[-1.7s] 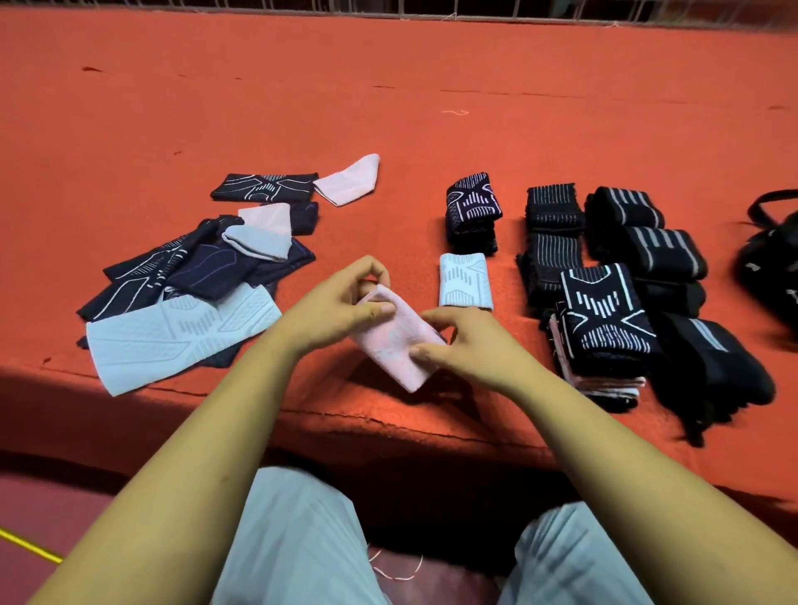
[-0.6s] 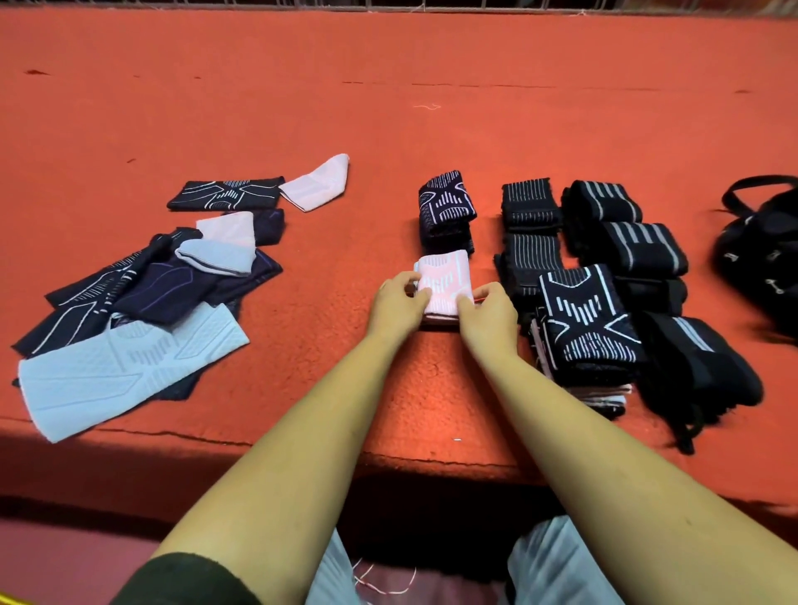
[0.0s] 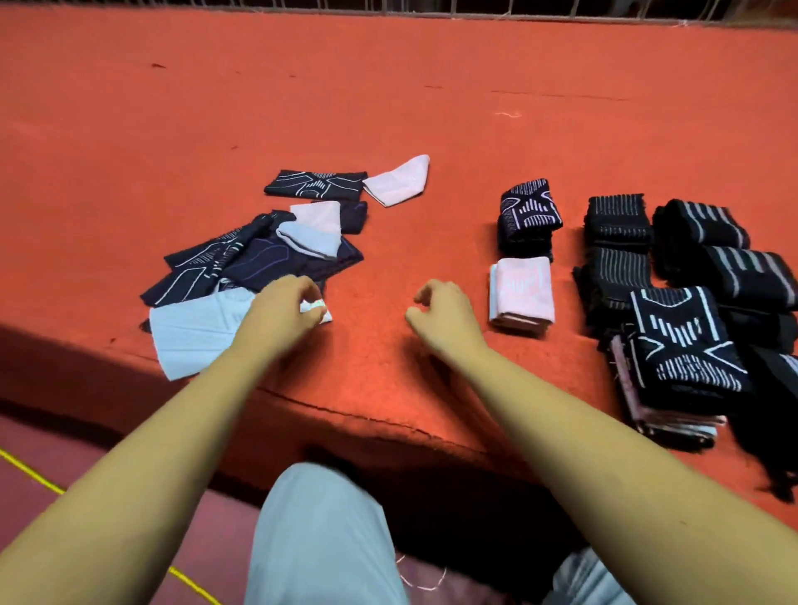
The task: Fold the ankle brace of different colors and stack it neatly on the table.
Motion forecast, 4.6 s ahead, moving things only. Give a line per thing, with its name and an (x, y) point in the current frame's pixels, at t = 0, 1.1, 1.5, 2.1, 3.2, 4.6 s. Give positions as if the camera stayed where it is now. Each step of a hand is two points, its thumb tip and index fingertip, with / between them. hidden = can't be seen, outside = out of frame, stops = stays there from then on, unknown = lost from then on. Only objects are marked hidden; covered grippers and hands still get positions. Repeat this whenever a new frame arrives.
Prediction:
light blue ankle brace: (224, 324) (411, 310) (413, 361) (425, 364) (430, 361) (481, 339)
left hand: (318, 313)/(316, 304) (353, 288)/(351, 285) (363, 343)/(348, 340) (401, 365)/(407, 340) (413, 363)/(412, 338) (472, 317)/(464, 311)
right hand: (414, 310)/(417, 303) (466, 289)/(470, 299) (479, 369)/(497, 347) (441, 339)/(427, 354) (437, 369)/(434, 354) (498, 333)/(495, 350)

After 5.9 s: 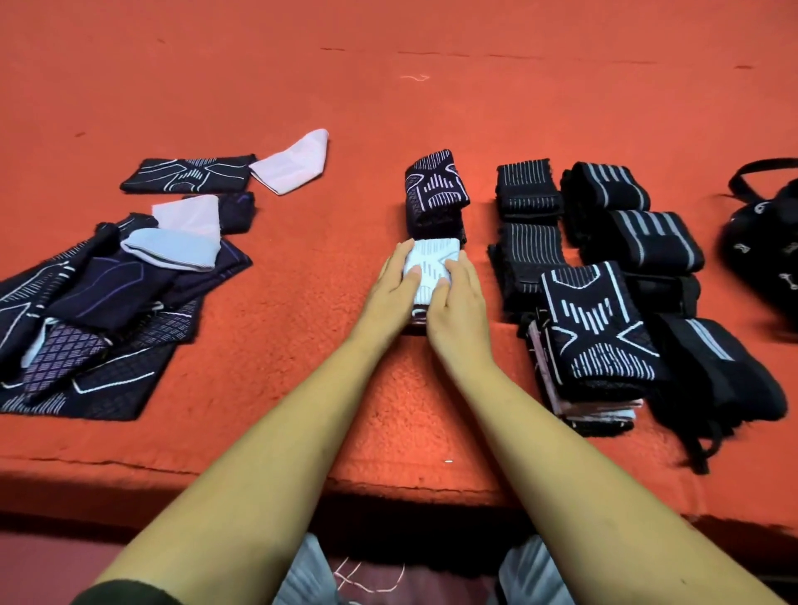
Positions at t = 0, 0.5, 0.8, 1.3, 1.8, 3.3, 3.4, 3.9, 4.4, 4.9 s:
light blue ankle brace: (433, 266) (412, 267) (434, 270) stops
black ankle brace with lilac pattern: (166, 327) (166, 327) (166, 327) (146, 335) (149, 330) (297, 374) (307, 372) (305, 370) (302, 370) (344, 361)
left hand: (412, 271)/(411, 245) (350, 270)/(361, 259) (170, 328)/(174, 314) (133, 370)/(125, 353) (151, 367)/(136, 322) (239, 386)/(256, 342) (263, 402)/(290, 351) (277, 390)/(297, 368) (276, 332)/(288, 326) (318, 333)/(311, 335)
right hand: (444, 283)/(449, 263) (424, 261)/(422, 228) (276, 311)/(274, 280) (182, 351)/(181, 321) (188, 335)/(193, 336) (336, 405)/(327, 377) (337, 404)/(327, 376) (336, 409)/(310, 377) (307, 370)/(312, 391) (346, 380)/(356, 349)

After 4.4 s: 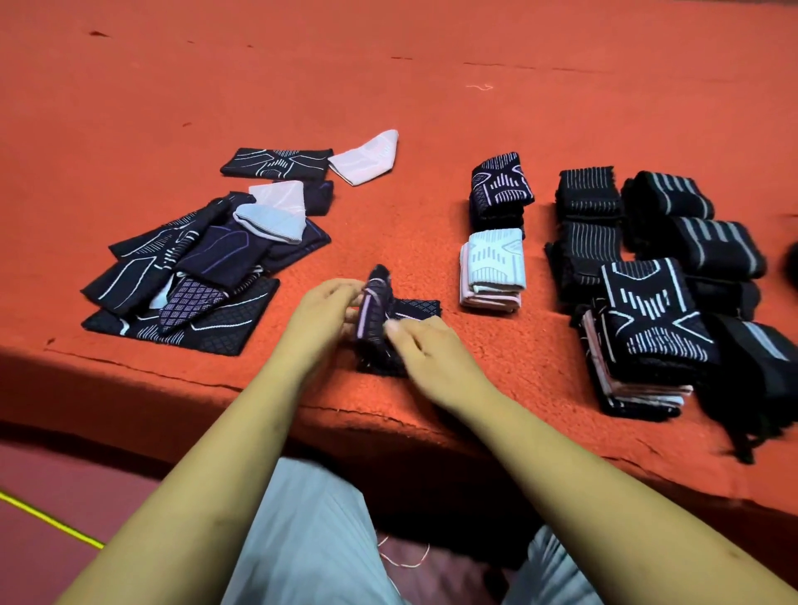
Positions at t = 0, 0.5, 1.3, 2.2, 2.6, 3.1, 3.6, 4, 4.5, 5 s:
black ankle brace with lilac pattern: (380, 327) (414, 326) (453, 271) (501, 248) stops
black ankle brace with white pattern: (190, 329) (190, 329) (190, 329) (190, 329) (190, 329) (198, 320) (345, 336) (382, 348) (404, 351) (413, 350)
left hand: (358, 295)/(368, 291) (392, 300)/(384, 303) (442, 242)/(445, 238) (479, 237)/(477, 230) (296, 282)/(298, 274) (242, 326)/(241, 329) (331, 332)/(332, 332) (327, 338)/(291, 344) (372, 363)/(378, 328) (381, 381)/(400, 348)
right hand: (388, 325)/(385, 348) (414, 343)/(424, 318) (458, 274)/(473, 277) (523, 256)/(519, 239) (383, 275)/(376, 265) (302, 337)/(298, 292) (420, 338)/(404, 332) (469, 365)/(454, 355) stops

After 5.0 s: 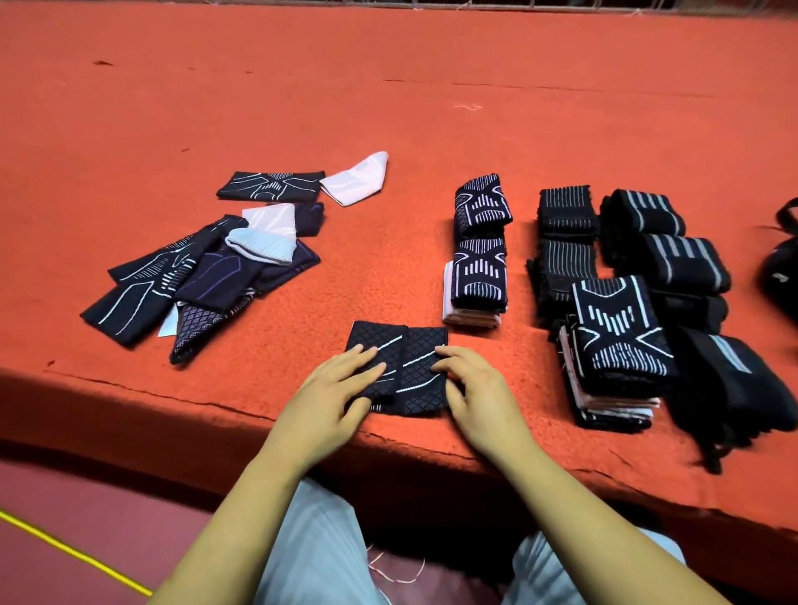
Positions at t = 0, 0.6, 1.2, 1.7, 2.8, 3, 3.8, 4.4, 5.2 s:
black ankle brace with white pattern: (397, 367) (385, 365) (403, 364) (413, 357) (480, 245) (484, 263) stops
pink ankle brace with pale blue lining: (264, 233) (264, 233) (264, 233) (264, 233) (264, 233) (264, 233) (264, 233) (262, 233) (315, 300)
left hand: (363, 398)/(383, 366) (362, 386)/(369, 362) (340, 321)/(364, 325) (394, 325)/(397, 334) (465, 233)/(464, 203) (475, 258)/(472, 235) (297, 285)/(291, 272) (245, 301)/(225, 275) (308, 337)/(313, 310)
right hand: (449, 384)/(433, 372) (383, 373)/(378, 351) (407, 320)/(393, 345) (430, 356)/(416, 345) (502, 240)/(510, 247) (507, 265)/(513, 268) (381, 260)/(383, 260) (275, 270)/(284, 244) (344, 320)/(340, 310)

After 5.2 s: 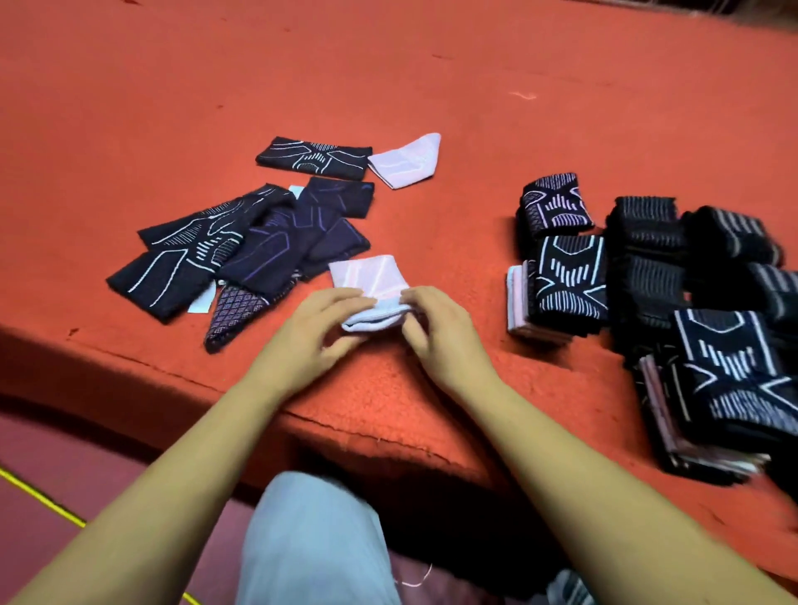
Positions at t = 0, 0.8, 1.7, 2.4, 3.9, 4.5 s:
pink ankle brace with pale blue lining: (373, 293) (459, 378) (465, 378) (487, 402) (463, 422) (467, 431)
left hand: (365, 336)/(370, 304) (491, 323)/(493, 330) (448, 325)/(453, 336) (480, 384)/(477, 363) (453, 380)/(457, 369) (469, 427)/(479, 395)
right hand: (406, 321)/(400, 309) (513, 367)/(528, 344) (553, 349)/(530, 362) (534, 421)/(555, 385) (542, 412)/(517, 407) (558, 464)/(560, 457)

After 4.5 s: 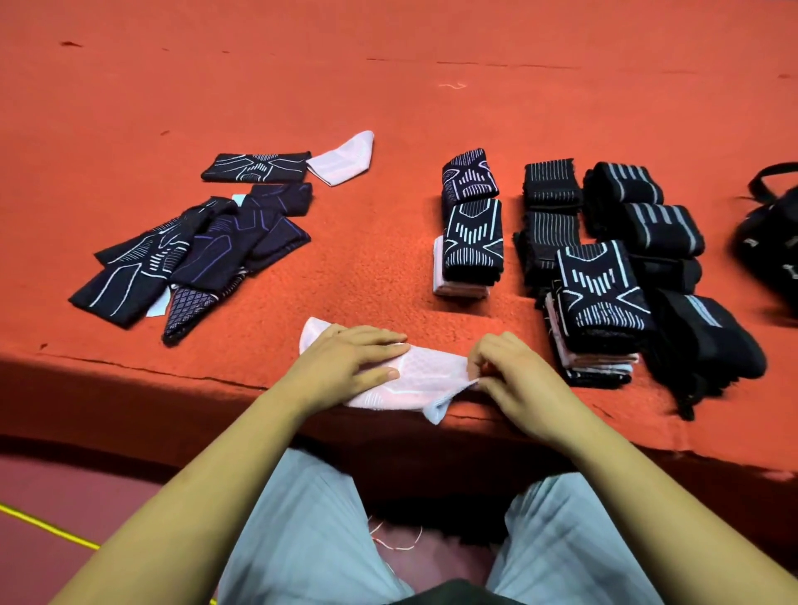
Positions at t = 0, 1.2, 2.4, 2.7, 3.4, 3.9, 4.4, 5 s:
pink ankle brace with pale blue lining: (393, 373) (397, 366) (418, 325) (409, 352) (395, 348) (397, 348) (390, 345) (370, 345)
left hand: (397, 372)/(410, 347) (410, 373)/(419, 366) (408, 299)/(405, 305) (390, 340)/(394, 332) (343, 313)/(325, 301) (341, 335)/(325, 313) (328, 329)/(314, 315) (311, 331)/(302, 313)
right hand: (472, 388)/(470, 381) (448, 413)/(452, 407) (475, 319)/(472, 322) (498, 309)/(483, 327) (461, 363)/(479, 319) (482, 369)/(479, 356) (480, 375)/(470, 362) (446, 361)/(437, 337)

